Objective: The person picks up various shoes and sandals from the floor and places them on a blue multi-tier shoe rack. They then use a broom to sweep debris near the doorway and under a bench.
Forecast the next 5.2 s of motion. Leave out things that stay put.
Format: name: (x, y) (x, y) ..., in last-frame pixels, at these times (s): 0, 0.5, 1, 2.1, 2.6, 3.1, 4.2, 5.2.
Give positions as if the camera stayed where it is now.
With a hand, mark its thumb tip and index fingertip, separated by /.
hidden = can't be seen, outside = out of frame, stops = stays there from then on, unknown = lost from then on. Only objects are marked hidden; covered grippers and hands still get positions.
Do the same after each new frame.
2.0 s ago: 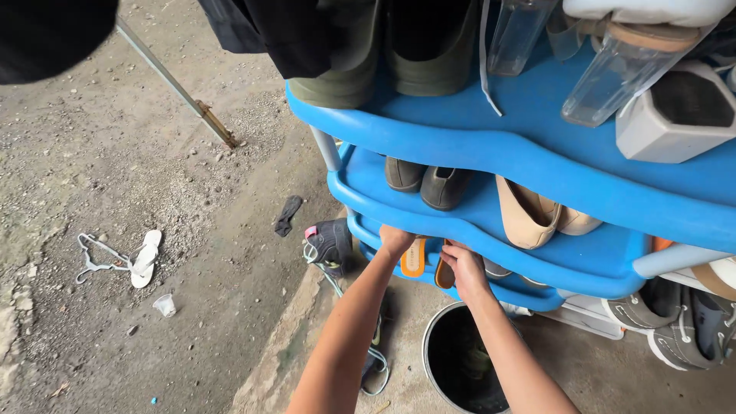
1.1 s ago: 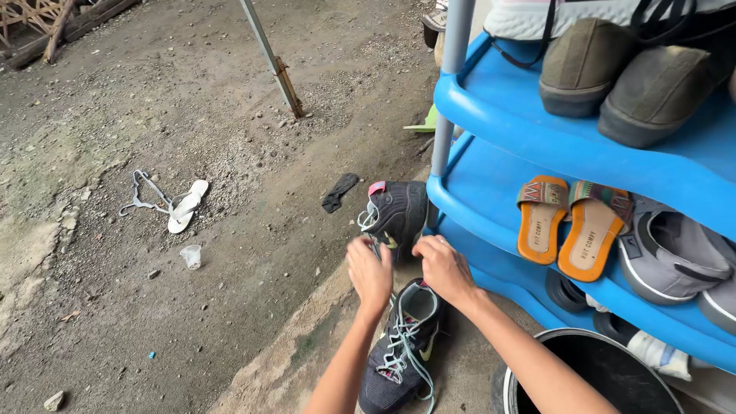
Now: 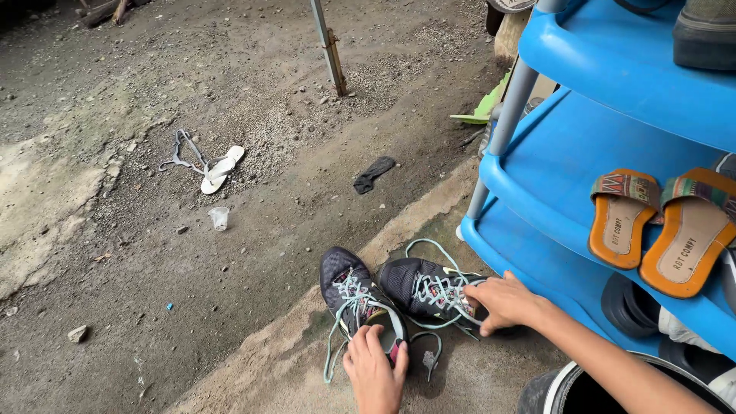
dark sneaker with mint laces: (360, 305) (367, 314) (477, 282) (606, 181) outside outside hidden hidden
dark sneaker with mint laces: (439, 293) (452, 308) (559, 298) (662, 240) hidden hidden hidden hidden
left hand: (404, 346)/(381, 325) (395, 359)/(388, 336) (449, 346)/(456, 334) (589, 287)/(618, 230) unknown
right hand: (488, 332)/(478, 304) (476, 335)/(478, 320) (540, 314)/(556, 300) (622, 316)/(638, 256) unknown

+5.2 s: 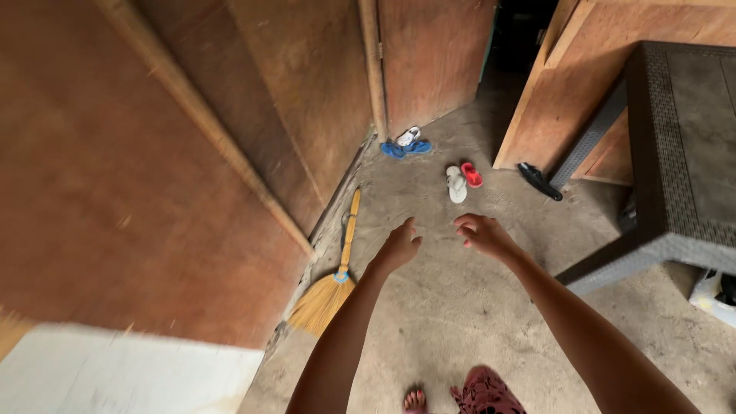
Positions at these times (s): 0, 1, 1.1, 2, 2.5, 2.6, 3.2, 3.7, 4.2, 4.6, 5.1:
blue flip-flop: (392, 149) (392, 149) (392, 149) (381, 156) (381, 145) (377, 143) (323, 192) (294, 285) (290, 406) outside outside
blue flip-flop: (416, 148) (416, 148) (416, 148) (408, 152) (396, 146) (383, 146) (327, 188) (285, 246) (231, 319) outside outside
left hand: (419, 240)/(411, 221) (395, 144)/(390, 140) (392, 143)/(384, 137) (378, 132)/(371, 140) (381, 129)/(381, 125) (380, 124)/(379, 119) (328, 171)/(323, 168) (301, 271)/(292, 268) (294, 386)/(285, 385) outside outside
right hand: (462, 229)/(456, 226) (424, 131)/(421, 134) (418, 128)/(416, 132) (410, 121)/(410, 127) (395, 115)/(394, 106) (390, 116)/(385, 108) (331, 145)/(323, 146) (294, 212)/(281, 216) (244, 297)/(227, 304) outside outside

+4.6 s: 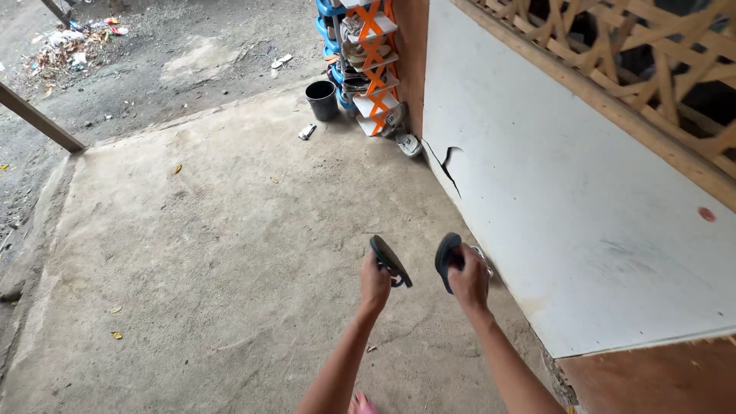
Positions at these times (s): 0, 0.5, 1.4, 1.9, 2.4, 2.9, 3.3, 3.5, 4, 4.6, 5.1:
blue flip-flop: (390, 261) (336, 151) (276, 59) (253, 35) (260, 7) (283, 13) (312, 39) (324, 48) (331, 57) (317, 23) (317, 23)
blue flip-flop: (449, 260) (342, 148) (283, 46) (266, 42) (279, 27) (295, 27) (320, 45) (330, 55) (326, 43) (320, 26) (320, 26)
left hand: (385, 265)/(390, 258) (331, 159)/(334, 148) (275, 53)/(276, 50) (258, 42)/(258, 34) (269, 18)/(270, 11) (290, 25)/(293, 23) (320, 47)/(321, 45) (333, 55)/(334, 54) (347, 60)/(348, 57) (319, 41)/(324, 43) (313, 40)/(322, 48)
right hand: (456, 265)/(453, 245) (350, 150)/(346, 139) (285, 37)/(286, 34) (272, 43)/(275, 42) (286, 26)/(288, 31) (302, 31)/(303, 35) (331, 63)/(337, 60) (339, 72)/(347, 69) (345, 73)/(350, 68) (320, 53)/(327, 47) (315, 64)/(322, 68)

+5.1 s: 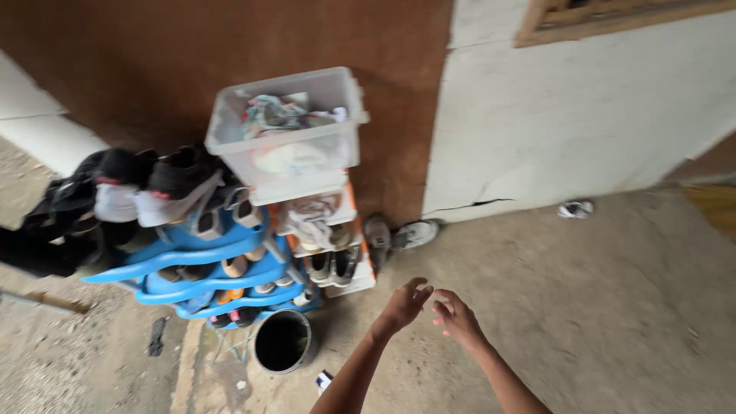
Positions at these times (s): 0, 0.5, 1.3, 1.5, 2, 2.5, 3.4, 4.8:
left hand: (430, 289)/(424, 280) (624, 267)/(615, 264) outside outside outside outside outside outside
right hand: (437, 305)/(437, 294) (630, 291)/(619, 286) outside outside outside outside outside outside

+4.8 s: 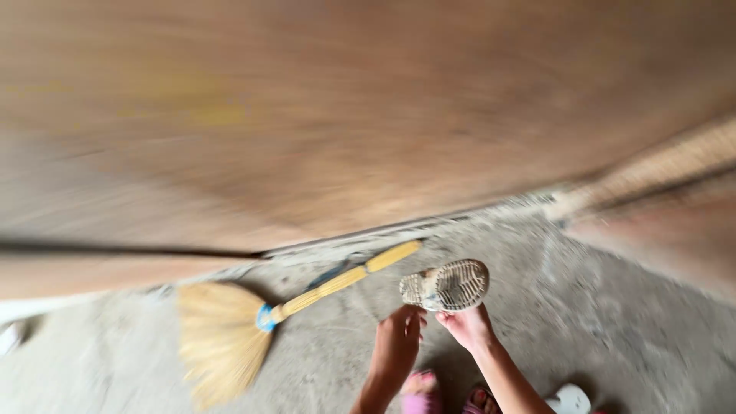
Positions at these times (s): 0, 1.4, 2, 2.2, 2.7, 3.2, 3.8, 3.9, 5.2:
small white clog: (445, 286) (31, 403) (89, 310) (87, 297) (50, 318) outside outside outside outside
small white clog: (9, 338) (9, 338) (9, 338) (107, 299) (87, 336) outside outside outside outside
left hand: (416, 314)/(424, 311) outside (22, 349)/(20, 341) (61, 318)/(53, 311) outside/(24, 345) outside outside outside outside
right hand: (459, 284)/(448, 285) outside/(7, 410) (75, 325)/(79, 316) (77, 312)/(84, 304) (23, 314)/(44, 314) outside outside outside outside

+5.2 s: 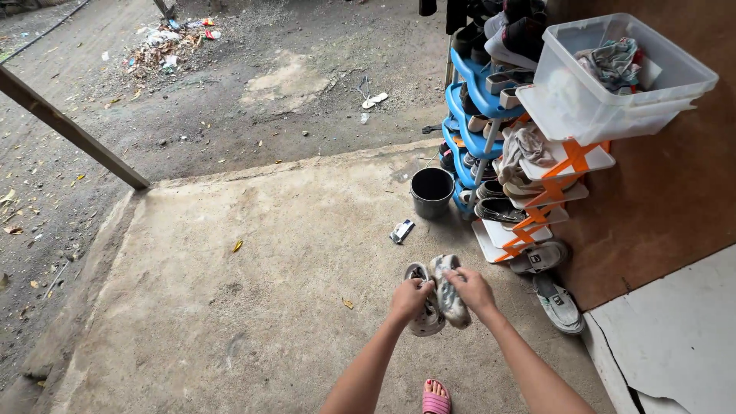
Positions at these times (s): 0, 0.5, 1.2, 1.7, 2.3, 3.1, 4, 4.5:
small white clog: (450, 291) (393, 161) (409, 132) (460, 128) (457, 126) (453, 124) hidden hidden
small white clog: (422, 301) (371, 181) (388, 125) (444, 122) (457, 106) (450, 102) hidden hidden
left hand: (426, 286)/(422, 291) (378, 190)/(377, 190) (398, 103)/(407, 92) (407, 113)/(414, 110) (408, 130)/(415, 129) (420, 135)/(428, 135) (411, 325)/(416, 337) outside
right hand: (448, 273)/(455, 277) (392, 176)/(400, 170) (400, 151)/(404, 150) (457, 144)/(457, 145) (474, 126)/(475, 125) (435, 149)/(449, 155) (417, 369)/(421, 372) outside

